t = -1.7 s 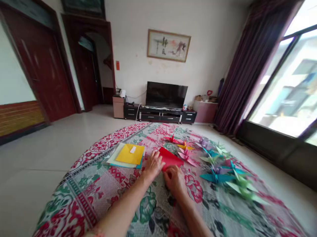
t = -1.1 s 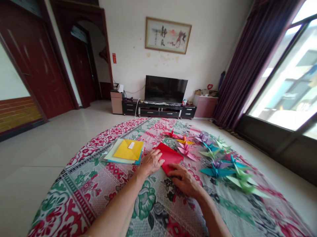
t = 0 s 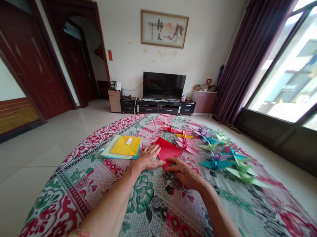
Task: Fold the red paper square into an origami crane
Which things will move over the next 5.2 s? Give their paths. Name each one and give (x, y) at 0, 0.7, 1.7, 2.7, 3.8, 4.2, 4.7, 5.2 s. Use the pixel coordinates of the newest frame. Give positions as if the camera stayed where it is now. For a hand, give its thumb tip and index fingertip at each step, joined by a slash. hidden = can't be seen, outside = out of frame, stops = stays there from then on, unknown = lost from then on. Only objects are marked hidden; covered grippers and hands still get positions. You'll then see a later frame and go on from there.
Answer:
right hand: (178, 174)/(164, 171) (180, 175)/(165, 172) (170, 164)/(163, 160) (171, 159)/(167, 151) (162, 160)/(162, 155) (161, 161)/(162, 155) (162, 162)/(163, 155) (165, 166)/(162, 157)

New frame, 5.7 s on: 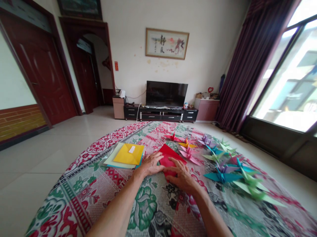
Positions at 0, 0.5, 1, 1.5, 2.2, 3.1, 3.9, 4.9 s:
left hand: (165, 167)/(165, 157) (164, 166)/(164, 157) (162, 157)/(162, 148) (159, 151)/(160, 143) (162, 162)/(162, 158) (164, 164)/(163, 157) (154, 157)/(158, 158) (153, 163)/(159, 160)
right hand: (168, 177)/(163, 170) (167, 177)/(163, 173) (168, 178)/(163, 173) (168, 177)/(163, 173) (172, 165)/(168, 165) (181, 164)/(178, 162) (177, 164)/(172, 158) (171, 169)/(169, 170)

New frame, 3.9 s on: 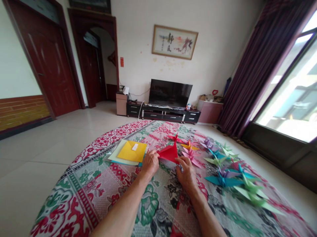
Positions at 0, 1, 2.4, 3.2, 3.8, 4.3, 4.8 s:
red origami paper square: (169, 154) (171, 162) (173, 165) (177, 166) (180, 166) stops
left hand: (157, 156)/(161, 157) (156, 162)/(161, 159) (161, 169)/(166, 168) (169, 165)/(171, 164) (177, 170)/(178, 169) stops
right hand: (180, 165)/(174, 158) (174, 169)/(172, 171) (180, 169)/(179, 163) (182, 171)/(181, 165) (183, 170)/(181, 165) (183, 170)/(182, 164) (183, 170)/(182, 168)

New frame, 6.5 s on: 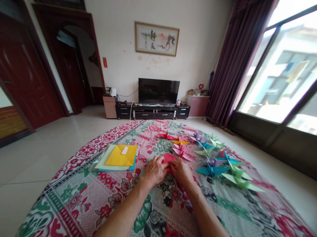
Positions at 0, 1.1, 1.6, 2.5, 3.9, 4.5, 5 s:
red origami paper square: (169, 161) (164, 163) (162, 163) (161, 163) (165, 160) (164, 164) (164, 163)
left hand: (170, 168)/(169, 166) (153, 167)/(156, 161) (149, 167)/(149, 160) (142, 168)/(144, 156) (163, 169)/(158, 159) (155, 168)/(156, 159) (157, 165)/(154, 162)
right hand: (172, 164)/(169, 165) (171, 165)/(168, 164) (171, 165)/(168, 164) (171, 165)/(168, 165) (168, 165)/(169, 164) (178, 166)/(172, 158) (172, 170)/(168, 158)

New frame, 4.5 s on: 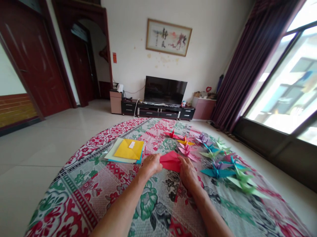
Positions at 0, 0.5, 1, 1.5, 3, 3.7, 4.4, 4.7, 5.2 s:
red origami paper square: (170, 161) (170, 161) (168, 161) (166, 172) (166, 155) (165, 161) stops
left hand: (160, 164)/(161, 156) (163, 161)/(160, 158) (162, 152)/(157, 147) (160, 150)/(160, 151) (153, 153)/(158, 147) (146, 164)/(158, 163) (153, 160)/(159, 160) (155, 161)/(161, 164) (158, 159)/(160, 161)
right hand: (183, 165)/(177, 157) (178, 168)/(174, 156) (177, 170)/(173, 171) (183, 172)/(182, 172) (177, 166)/(171, 165) (173, 170)/(171, 164) (177, 173)/(173, 164) (179, 174)/(170, 163) (178, 174)/(171, 173)

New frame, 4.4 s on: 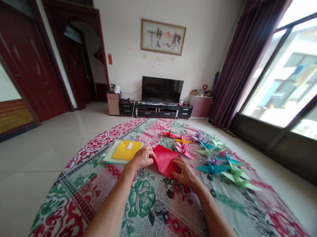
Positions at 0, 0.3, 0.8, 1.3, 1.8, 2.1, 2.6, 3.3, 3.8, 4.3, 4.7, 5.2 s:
red origami paper square: (164, 160) (165, 160) (164, 160) (164, 159) (165, 159) (165, 158) (166, 159) (167, 157) (167, 154) (168, 155) (169, 155) (167, 154)
left hand: (150, 160)/(156, 160) (152, 161)/(158, 163) (155, 159)/(158, 160) (155, 156)/(156, 154) (157, 156)/(159, 155) (157, 156)/(159, 156) (157, 156)/(159, 156) (160, 154)/(160, 153) (161, 151)/(160, 149) (161, 153)/(160, 148) (163, 156)/(161, 149) (161, 154)/(158, 148)
right hand: (174, 172)/(170, 163) (176, 172)/(167, 161) (175, 172)/(169, 171) (169, 169)/(170, 173) (168, 168)/(170, 174) (168, 171)/(171, 175) (172, 176)/(173, 177) (175, 174)/(167, 176) (173, 172)/(164, 171) (171, 178)/(161, 171) (172, 179)/(161, 171) (174, 180)/(164, 171)

